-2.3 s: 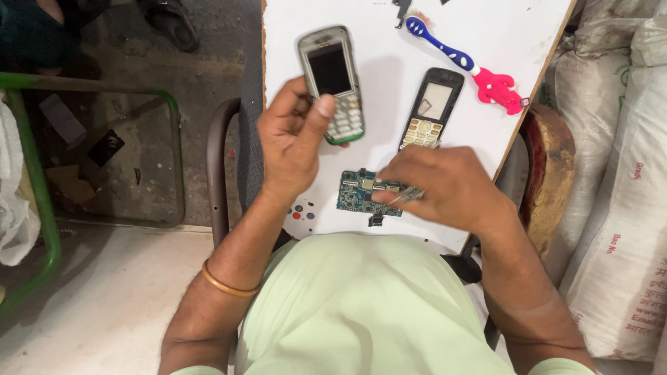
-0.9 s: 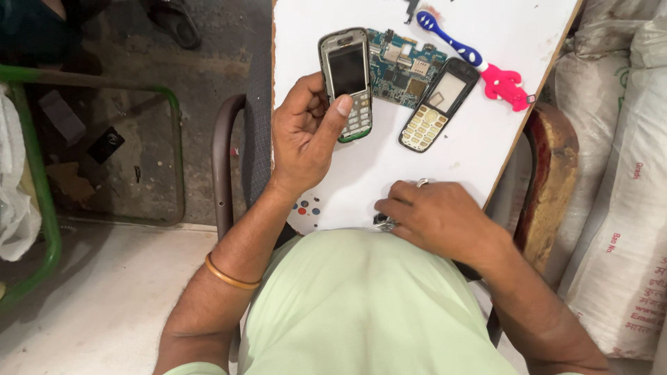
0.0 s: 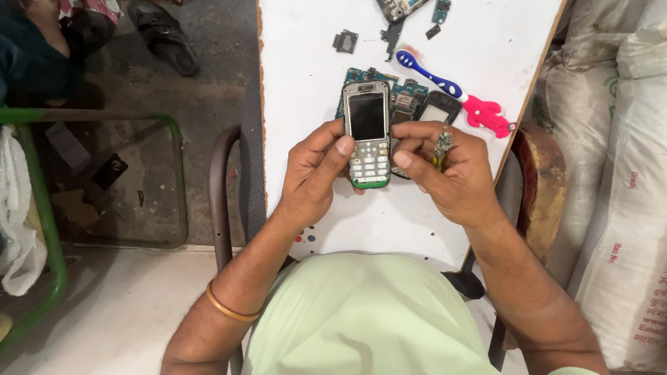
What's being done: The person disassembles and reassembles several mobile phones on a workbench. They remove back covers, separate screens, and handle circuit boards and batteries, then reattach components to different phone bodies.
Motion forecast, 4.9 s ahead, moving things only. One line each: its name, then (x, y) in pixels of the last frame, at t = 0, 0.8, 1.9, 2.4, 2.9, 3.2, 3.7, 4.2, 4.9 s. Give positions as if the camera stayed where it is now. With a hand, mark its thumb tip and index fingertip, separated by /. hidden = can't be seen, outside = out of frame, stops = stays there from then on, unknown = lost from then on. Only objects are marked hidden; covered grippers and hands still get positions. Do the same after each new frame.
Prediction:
silver and green keypad phone body: (368, 135) (382, 144) (386, 127) (374, 123) (378, 120) (379, 118) (389, 125) (339, 105) (323, 80)
yellow and black screwdriver: (441, 152) (442, 151) (445, 148) (437, 156) (431, 155) (433, 150) (432, 150) (450, 151) (453, 146)
left hand: (346, 144)/(369, 128) (357, 158)/(374, 127) (371, 171)/(367, 113) (360, 159)/(358, 112) (352, 155)/(362, 118) (343, 148)/(368, 137) (348, 141)/(378, 144) (372, 172)/(377, 158) (321, 94)/(313, 62)
right hand: (400, 157)/(396, 131) (408, 150)/(401, 141) (404, 153)/(404, 129) (398, 172)/(395, 122) (393, 168)/(387, 140) (403, 154)/(387, 142) (401, 160)/(397, 159) (410, 155)/(405, 146) (410, 140)/(411, 130)

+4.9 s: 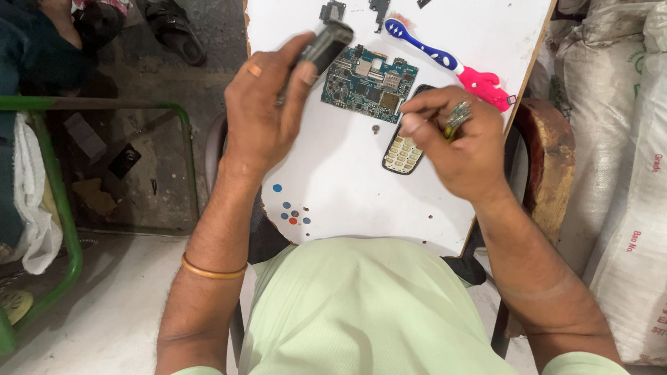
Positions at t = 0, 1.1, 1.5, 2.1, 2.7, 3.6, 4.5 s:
silver and green keypad phone body: (318, 57) (345, 100) (343, 97) (343, 98) (340, 99) (347, 103) (349, 103)
yellow and black screwdriver: (452, 125) (438, 172) (426, 182) (424, 188) (448, 157) (443, 144) (442, 143)
left hand: (316, 72)/(307, 39) (327, 115)/(327, 82) (328, 117)/(332, 80) (334, 119)/(336, 82) (352, 126)/(335, 85) (344, 122)/(345, 75) (348, 121)/(349, 73)
right hand: (407, 119)/(409, 109) (370, 167)/(399, 121) (373, 159)/(396, 119) (368, 161)/(394, 127) (398, 138)/(399, 124) (391, 146)/(395, 136) (392, 147)/(399, 130)

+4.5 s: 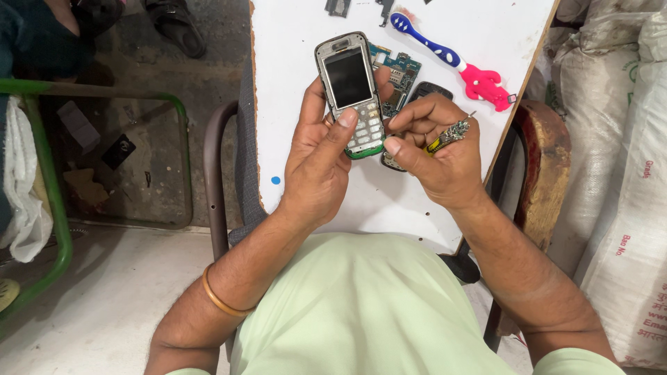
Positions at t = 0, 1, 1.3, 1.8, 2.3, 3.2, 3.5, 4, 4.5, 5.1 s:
silver and green keypad phone body: (351, 96) (368, 102) (384, 91) (378, 99) (387, 108) (381, 117) (389, 149) (402, 128) (413, 114) (475, 29)
yellow and black screwdriver: (443, 139) (439, 140) (452, 134) (442, 145) (448, 139) (443, 133) (441, 159) (446, 151) (463, 143) (537, 69)
left hand: (350, 113)/(351, 65) (353, 116)/(369, 77) (337, 118)/(363, 103) (356, 137)/(365, 123) (364, 144)/(371, 129) (365, 132)/(371, 117) (380, 167)/(388, 153) (391, 148)/(396, 137) unknown
right hand: (393, 142)/(400, 124) (384, 143)/(383, 117) (397, 134)/(399, 111) (392, 140)/(396, 116) (399, 131)/(398, 120) (403, 123)/(400, 128) (405, 149)/(397, 148) (411, 141)/(401, 141) (425, 133)/(412, 125) (493, 55)/(477, 50)

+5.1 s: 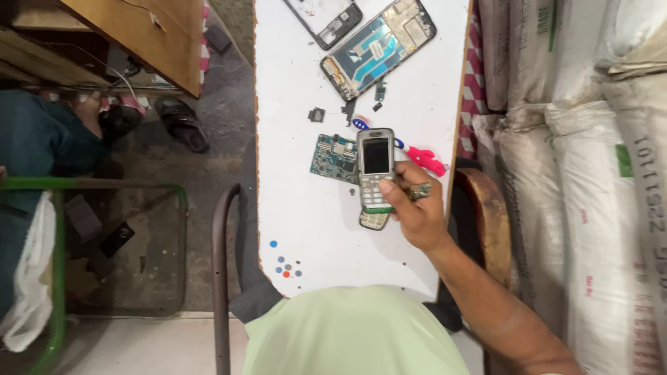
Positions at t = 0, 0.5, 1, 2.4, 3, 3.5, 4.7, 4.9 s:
silver and green keypad phone body: (376, 171) (336, 204) (384, 203) (327, 221) (328, 223) (322, 231) (284, 229) (314, 244)
yellow and black screwdriver: (415, 192) (374, 226) (418, 229) (375, 244) (372, 246) (369, 254) (426, 226) (385, 243)
left hand: (229, 134)/(204, 84) (177, 160)/(128, 110) (150, 237)/(90, 206) (319, 248)/(315, 212) (324, 250)/(319, 220) (317, 237)/(321, 223) (279, 231)/(282, 228) (309, 245)/(311, 241)
right hand: (387, 185)/(381, 181) (343, 215)/(337, 208) (392, 213)/(383, 211) (346, 244)/(342, 222) (344, 244)/(343, 224) (339, 253)/(338, 234) (394, 208)/(392, 202) (355, 241)/(350, 221)

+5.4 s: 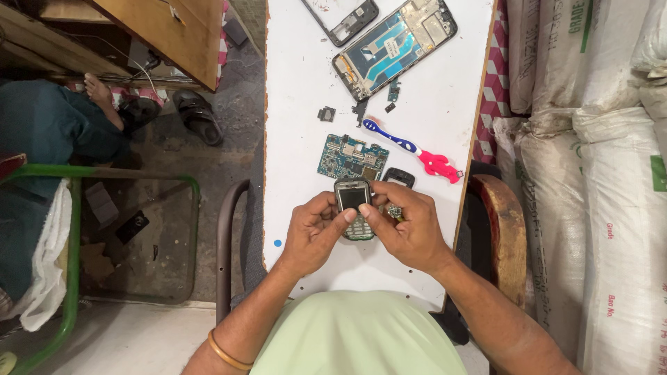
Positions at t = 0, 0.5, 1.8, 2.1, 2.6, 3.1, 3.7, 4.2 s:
silver and green keypad phone body: (355, 208) (343, 192) (352, 180) (353, 180) (348, 179) stops
yellow and black screwdriver: (395, 213) (402, 200) (402, 198) (402, 199) (401, 199) stops
left hand: (351, 214)/(355, 210) (341, 207)/(348, 187) (332, 206)/(340, 175) (340, 209)/(345, 182) (337, 204)/(344, 183) (336, 203)/(343, 181) (335, 199)/(342, 190) (336, 199)/(344, 189)
right hand: (365, 209)/(366, 190) (368, 207)/(362, 193) (367, 211)/(364, 199) stops

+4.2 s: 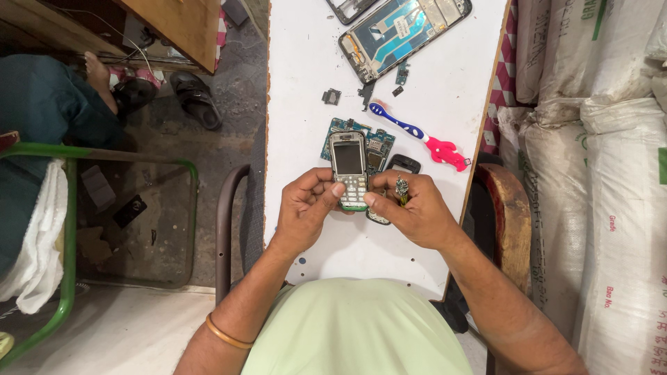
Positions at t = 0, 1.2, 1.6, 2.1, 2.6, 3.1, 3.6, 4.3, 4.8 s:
silver and green keypad phone body: (349, 171) (325, 166) (306, 167) (316, 165) (317, 166) (345, 176) (350, 191) (368, 198) (368, 207)
black phone front cover with keypad: (393, 185) (393, 185) (393, 185) (398, 200) (409, 185) (397, 187) (369, 197) (377, 207) (377, 214)
yellow and black screwdriver: (402, 192) (455, 167) (428, 206) (407, 233) (430, 250) (455, 231) (420, 228) (415, 237) (402, 231)
left hand: (340, 188)/(348, 178) (321, 180)/(327, 176) (303, 182)/(306, 175) (312, 181)/(315, 175) (313, 181)/(314, 174) (338, 194)/(341, 185) (358, 221)/(354, 209) (364, 223)/(354, 214) (368, 233)/(360, 221)
right hand: (366, 200)/(364, 191) (413, 157)/(411, 147) (395, 204)/(403, 185) (377, 234)/(400, 200) (412, 221)/(423, 205) (415, 223)/(418, 208) (389, 218)/(389, 218) (363, 255)/(399, 183) (359, 266)/(394, 173)

